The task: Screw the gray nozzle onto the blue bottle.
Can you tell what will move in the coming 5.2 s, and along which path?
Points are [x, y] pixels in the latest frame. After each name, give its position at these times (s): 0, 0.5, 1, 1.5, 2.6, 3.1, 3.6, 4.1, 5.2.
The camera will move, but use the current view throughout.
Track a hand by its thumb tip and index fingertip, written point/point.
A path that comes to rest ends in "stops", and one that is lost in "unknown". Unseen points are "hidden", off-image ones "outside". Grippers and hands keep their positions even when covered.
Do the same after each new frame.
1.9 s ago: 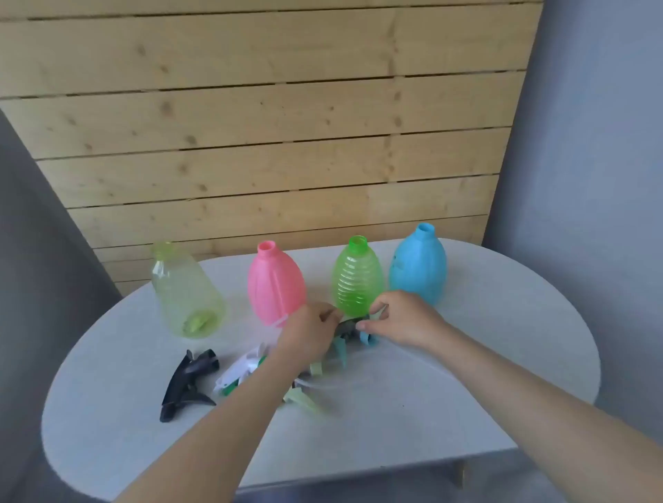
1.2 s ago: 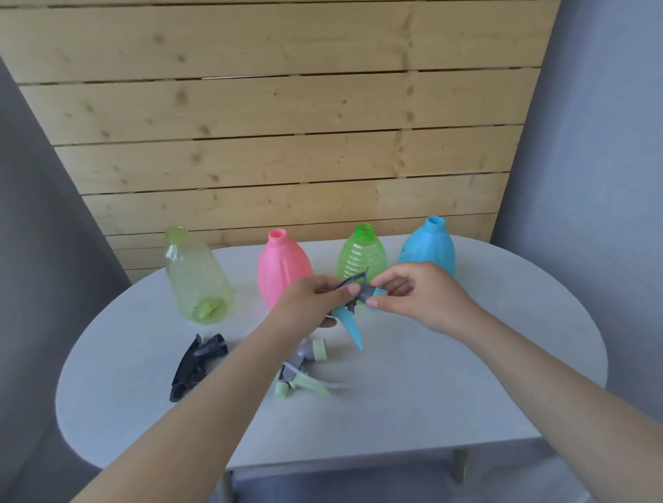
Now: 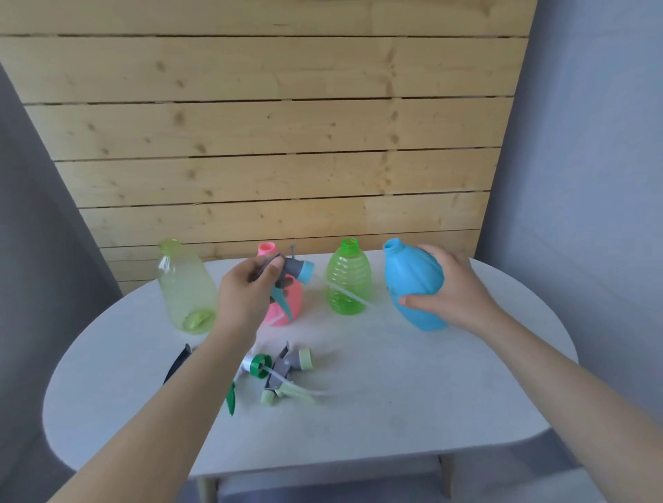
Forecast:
blue plastic bottle: [416, 283] [416, 311] [404, 304] [380, 312] [372, 324] [362, 328] [348, 321] [358, 338] [374, 362]
gray nozzle with blue trigger: [278, 272] [258, 268] [256, 269] [309, 293] [293, 308] [298, 273] [305, 242] [336, 251] [364, 280]
left hand: [277, 259]/[288, 261] [249, 258]/[260, 260] [248, 259]/[260, 265] [311, 284]/[316, 288] [328, 322]/[318, 306] [324, 283]/[315, 271] [330, 253]/[329, 250] [361, 287]/[352, 272] [381, 338]/[382, 307]
right hand: [401, 301]/[413, 246] [411, 336]/[405, 272] [399, 331]/[396, 266] [376, 340]/[369, 271] [384, 345]/[370, 286] [368, 355]/[363, 305] [347, 349]/[353, 301] [355, 368]/[356, 313] [381, 305]/[371, 294]

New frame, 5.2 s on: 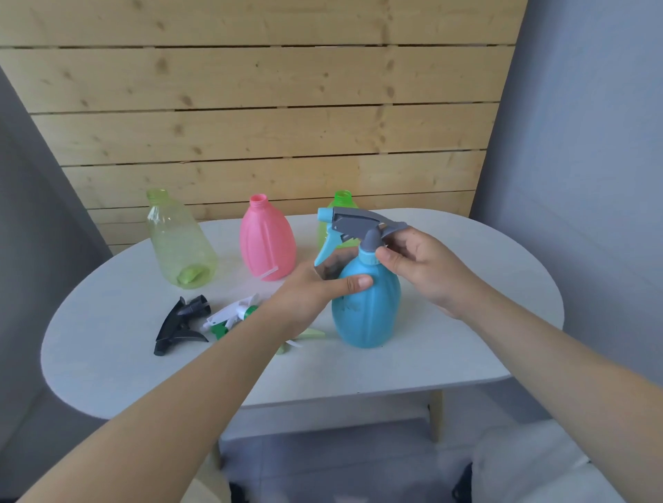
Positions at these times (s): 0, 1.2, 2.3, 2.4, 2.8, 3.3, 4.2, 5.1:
blue plastic bottle: [366, 301] [365, 304] [368, 299] [369, 299] [374, 291] [327, 266] [348, 274] [417, 219]
gray nozzle with blue trigger: [356, 224] [369, 222] [385, 222] [387, 224] [395, 219] [396, 219] [423, 226] [417, 116]
left hand: [373, 279]/[375, 253] [369, 280]/[375, 252] [377, 289]/[368, 253] [380, 294]/[368, 251] [392, 318]/[362, 251] [338, 299]/[331, 226] [353, 310]/[355, 232] [438, 218]/[397, 185]
right hand: [374, 248]/[363, 238] [370, 259]/[359, 243] [405, 231]/[405, 229] [404, 237]/[407, 240] [404, 241]/[398, 182] [407, 232]/[399, 202] [406, 211]/[423, 234] [448, 204]/[436, 192]

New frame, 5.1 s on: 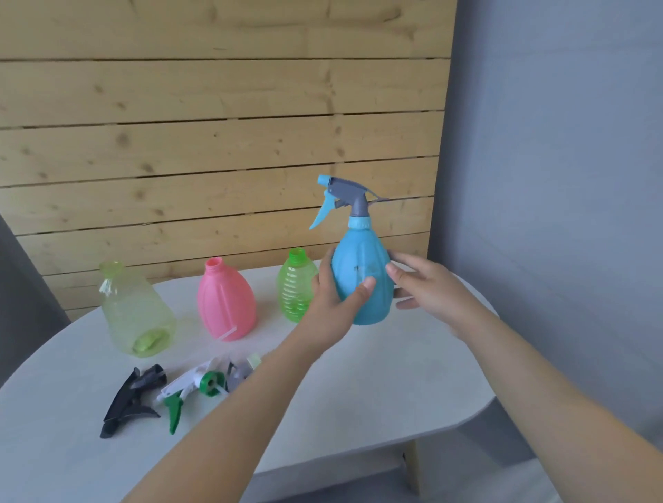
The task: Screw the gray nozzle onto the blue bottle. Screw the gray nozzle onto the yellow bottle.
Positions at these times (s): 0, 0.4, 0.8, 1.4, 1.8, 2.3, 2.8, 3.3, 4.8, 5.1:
blue plastic bottle: [362, 276] [378, 262] [376, 280] [368, 284] stops
gray nozzle with blue trigger: [346, 192] [368, 199] [369, 223] [365, 228] stops
translucent yellow bottle: [136, 312] [136, 312] [136, 312] [136, 312] [136, 312] [136, 312] [136, 312] [136, 312] [160, 304] [186, 322]
gray nozzle with pale green trigger: [238, 375] [238, 375] [238, 375] [238, 375] [238, 375] [238, 375] [249, 345] [203, 301] [232, 243] [287, 176]
left hand: [376, 278]/[342, 244] [385, 267]/[361, 240] [381, 289]/[358, 257] [369, 297]/[341, 268] [294, 325]/[290, 312] [283, 346]/[290, 334] [253, 332]/[245, 306] [207, 305]/[210, 311] [184, 314]/[146, 273] [199, 344]/[188, 286]
right hand: [386, 262]/[377, 249] [396, 258]/[394, 237] [392, 280]/[389, 260] [392, 289]/[402, 272] [348, 320]/[343, 310] [312, 327]/[307, 319] [338, 311]/[334, 322] [288, 331]/[288, 344] [252, 255]/[254, 260] [307, 202]/[310, 205]

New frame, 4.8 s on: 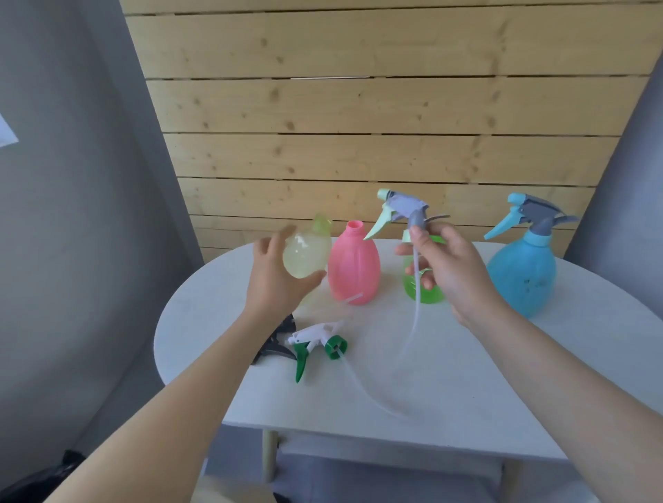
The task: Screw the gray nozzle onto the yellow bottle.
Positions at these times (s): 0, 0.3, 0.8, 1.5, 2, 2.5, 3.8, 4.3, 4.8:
translucent yellow bottle: [302, 256] [327, 279] [341, 288] [356, 285] [385, 293] [411, 286] [379, 289] [369, 276] [377, 287]
gray nozzle with pale green trigger: [405, 206] [529, 132] [545, 132] [470, 181] [441, 183] [474, 198] [489, 285] [481, 267] [481, 257]
left hand: [324, 271]/[296, 225] [338, 302]/[336, 245] [346, 309]/[350, 253] [377, 305]/[364, 245] [418, 300]/[408, 244] [443, 293]/[415, 223] [398, 312]/[406, 246] [385, 306]/[390, 238] [395, 314]/[398, 248]
right hand: [412, 223]/[411, 229] [506, 170]/[506, 175] [516, 174]/[512, 176] [437, 214]/[445, 206] [427, 231]/[409, 218] [433, 220]/[433, 225] [459, 241]/[441, 232] [483, 249]/[453, 247] [476, 238]/[481, 279]

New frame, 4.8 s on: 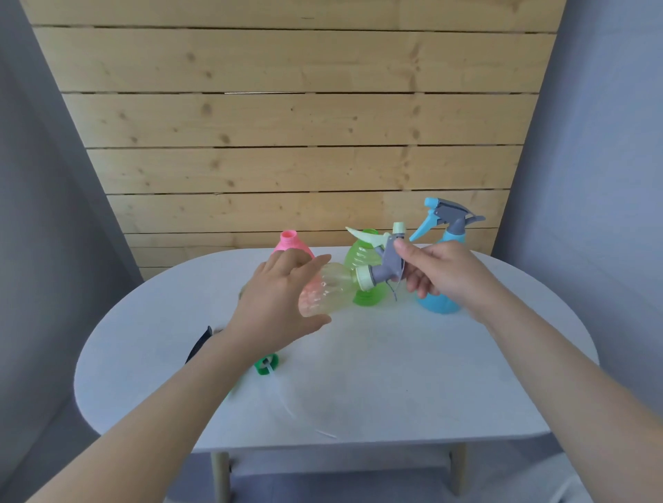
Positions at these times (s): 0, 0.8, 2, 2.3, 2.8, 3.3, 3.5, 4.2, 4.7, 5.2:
translucent yellow bottle: [311, 294] [310, 310] [320, 307] [310, 303] [214, 267] [217, 273] [212, 271] [221, 270] stops
gray nozzle with pale green trigger: [393, 257] [391, 276] [400, 277] [382, 257] [198, 177] [202, 205] [196, 207] [193, 200] stops
left hand: [328, 318]/[327, 254] [330, 333]/[343, 278] [337, 321]/[340, 268] [334, 320]/[323, 255] [236, 246]/[188, 222] [232, 264]/[198, 236] [241, 263]/[192, 238] [235, 280]/[192, 240] [246, 278]/[206, 257] [239, 287]/[193, 273]
right hand: [394, 239]/[401, 278] [377, 292]/[365, 270] [371, 242]/[401, 282] [378, 227]/[371, 250] [330, 250]/[318, 238] [310, 280]/[300, 265] [309, 283]/[297, 265] [309, 295]/[297, 278] [307, 296]/[294, 281] [302, 301]/[292, 289]

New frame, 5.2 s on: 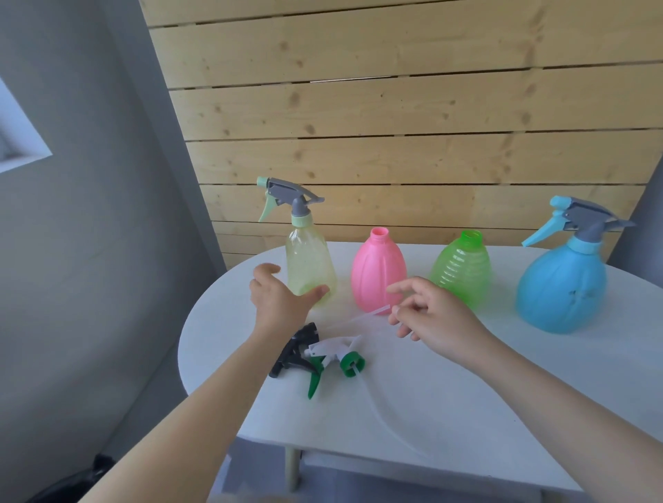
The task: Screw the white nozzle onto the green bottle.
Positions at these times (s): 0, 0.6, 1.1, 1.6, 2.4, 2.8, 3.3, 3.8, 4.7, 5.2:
ribbed green bottle: [461, 272] [461, 272] [461, 272] [461, 272] [466, 290] [454, 302] [488, 311] [485, 309] [476, 305] [483, 303]
white nozzle with green trigger: [333, 348] [335, 362] [388, 352] [521, 246] [610, 180] [657, 144] [492, 213] [518, 225] [526, 230] [517, 232]
left hand: [324, 283]/[279, 266] [363, 365]/[357, 355] [411, 357]/[410, 354] [484, 272]/[472, 261] [489, 311]/[467, 250] [474, 327]/[462, 259] [522, 320]/[505, 256] [517, 325]/[498, 255] [509, 327]/[487, 252] [511, 318]/[503, 239]
right hand: [395, 306]/[384, 292] [373, 344]/[369, 357] [407, 348]/[404, 356] [541, 283]/[532, 273] [599, 222]/[615, 204] [621, 195]/[647, 178] [507, 253]/[498, 234] [495, 262]/[494, 243] [511, 259]/[496, 252] [505, 252]/[513, 279]

